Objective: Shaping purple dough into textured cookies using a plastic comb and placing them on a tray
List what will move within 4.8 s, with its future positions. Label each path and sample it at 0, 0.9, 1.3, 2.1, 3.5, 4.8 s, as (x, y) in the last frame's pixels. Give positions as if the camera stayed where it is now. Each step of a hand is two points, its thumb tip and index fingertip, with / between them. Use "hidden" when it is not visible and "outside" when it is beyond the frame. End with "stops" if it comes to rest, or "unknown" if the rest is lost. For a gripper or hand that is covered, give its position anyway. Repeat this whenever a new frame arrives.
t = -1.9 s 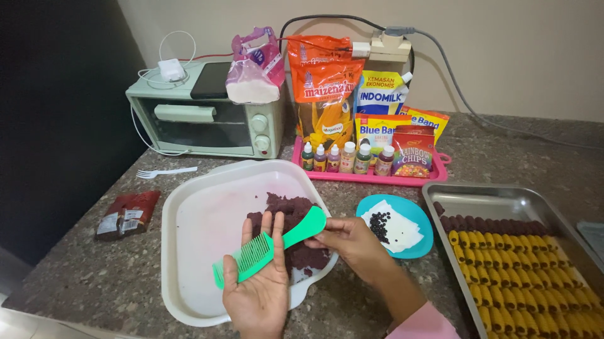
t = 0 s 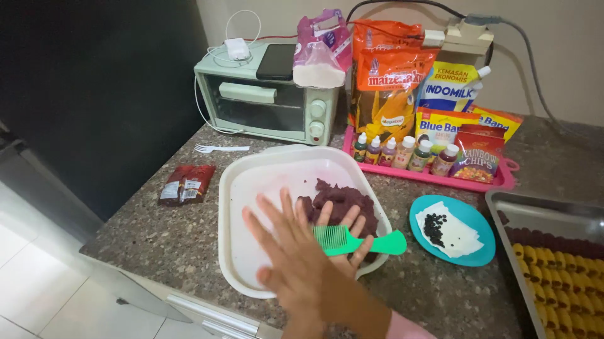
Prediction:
green plastic comb: (351, 242) (341, 242) (347, 244) (342, 242) (315, 229) (335, 237)
small purple dough piece: hidden (325, 273) hidden hidden (306, 260) (321, 264)
left hand: (297, 220)/(327, 199) (289, 228)/(339, 206) (285, 240)/(282, 201) (287, 230)/(323, 204) (261, 236)/(289, 202) (283, 224)/(318, 201)
right hand: (262, 272)/(249, 211) (310, 211)/(309, 174) (305, 223)/(305, 186) (324, 279)/(308, 274) (337, 257)/(346, 243) (328, 255)/(323, 256)

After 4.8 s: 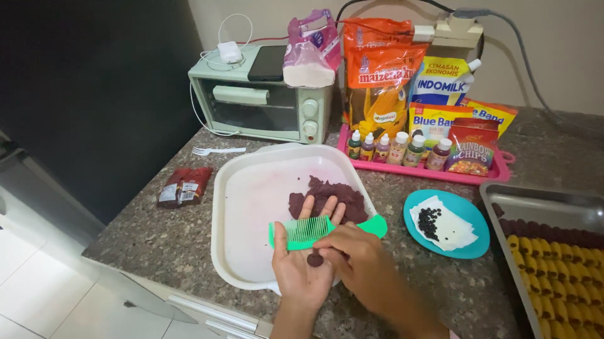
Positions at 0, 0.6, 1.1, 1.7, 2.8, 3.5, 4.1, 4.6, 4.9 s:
green plastic comb: (328, 233) (327, 232) (332, 233) (331, 234) (326, 236) (314, 236) (321, 238) (325, 238) (319, 239)
left hand: (277, 221)/(312, 197) (277, 223)/(312, 198) (283, 234)/(304, 198) (275, 234)/(297, 199) (273, 224)/(312, 195) (276, 225)/(315, 201) (271, 223)/(303, 191) (277, 223)/(308, 195) (279, 219)/(312, 191)
right hand: (320, 249)/(316, 251) (313, 261)/(309, 255) (263, 244)/(256, 207) (295, 250)/(288, 205) (301, 220)/(305, 189) (309, 201)/(314, 174) (289, 206)/(291, 178) (287, 192)/(288, 167) (290, 176)/(291, 155)

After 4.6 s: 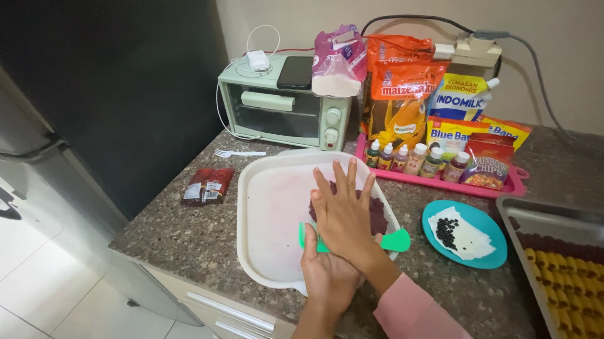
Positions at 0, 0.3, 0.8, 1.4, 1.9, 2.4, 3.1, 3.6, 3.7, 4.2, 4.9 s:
left hand: (306, 223)/(336, 198) (310, 219)/(341, 194) (308, 224)/(334, 202) (307, 224)/(335, 203) (305, 224)/(339, 202) (315, 222)/(343, 199) (318, 222)/(338, 202) (321, 223)/(341, 206) (320, 221)/(341, 206) (320, 223)/(340, 202) (327, 221)/(348, 205)
right hand: (316, 195)/(316, 171) (319, 179)/(319, 160) (329, 241)/(331, 221) (326, 244)/(326, 224) (310, 202)/(313, 192) (311, 185)/(313, 187) (332, 238)/(330, 217) (331, 234)/(331, 228) (331, 235)/(330, 227) (350, 236)/(349, 219) (374, 222)/(368, 214)

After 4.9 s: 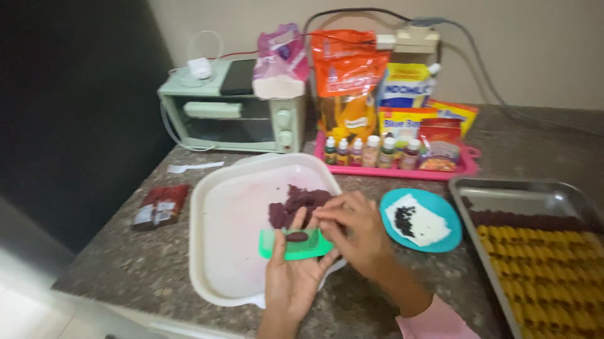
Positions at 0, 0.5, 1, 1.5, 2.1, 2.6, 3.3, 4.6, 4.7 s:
green plastic comb: (315, 244) (326, 247) (326, 247) (327, 247) (318, 247) (317, 247) (327, 249) stops
small purple dough piece: (296, 236) (307, 237) stops
left hand: (281, 230)/(303, 210) (291, 227)/(320, 210) (292, 227)/(319, 211) (292, 226)/(319, 211) (293, 228)/(320, 213) stops
right hand: (326, 225)/(320, 218) (422, 211)/(413, 211) (419, 214)/(410, 213) (411, 211)/(408, 213) (317, 245)/(319, 246) (316, 243)/(318, 244) (430, 202)/(422, 199) (414, 204)/(413, 203) (369, 215)/(370, 216)

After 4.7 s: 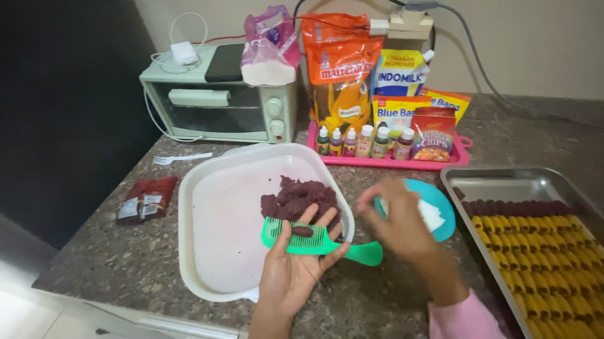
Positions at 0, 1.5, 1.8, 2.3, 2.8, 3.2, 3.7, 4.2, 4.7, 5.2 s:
green plastic comb: (322, 243) (312, 241) (313, 241) (309, 242) (316, 243) (324, 242) (323, 241) (323, 240) (324, 239) (286, 229)
small purple dough piece: (302, 231) (297, 232) (298, 233) (372, 215) (440, 198) (490, 185) (465, 192) (460, 195) (465, 194) (465, 194)
left hand: (286, 221)/(316, 206) (282, 224)/(309, 208) (280, 220)/(309, 210) (277, 221)/(309, 210) (276, 221)/(313, 210) (288, 218)/(324, 208) (286, 215)/(323, 205) (284, 216)/(322, 204) (286, 215)/(321, 203) (242, 236)/(264, 203)
right hand: (362, 206)/(363, 208) (299, 237)/(301, 227) (298, 215)/(291, 213) (297, 231)/(292, 228) (371, 192)/(367, 183) (484, 177)/(485, 173) (460, 185)/(467, 183) (458, 188)/(460, 187) (472, 160)/(471, 162) (367, 213)/(359, 213)

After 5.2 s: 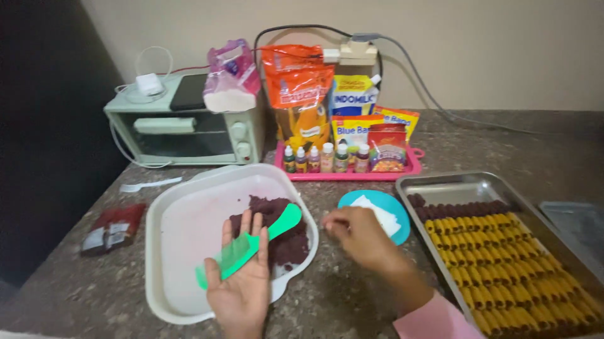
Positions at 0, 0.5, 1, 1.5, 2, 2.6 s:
small purple dough piece: hidden hidden (312, 241) hidden hidden (249, 284)
left hand: (206, 255)/(229, 222) (203, 256)/(223, 221) (203, 255)/(222, 222) (213, 250)/(234, 220) (223, 247)/(243, 220) (221, 245)/(242, 218)
right hand: (328, 224)/(321, 225) (293, 253)/(292, 237) (293, 248)/(293, 242) (246, 282)/(237, 276) (243, 285)/(236, 286) (257, 274)/(234, 277)

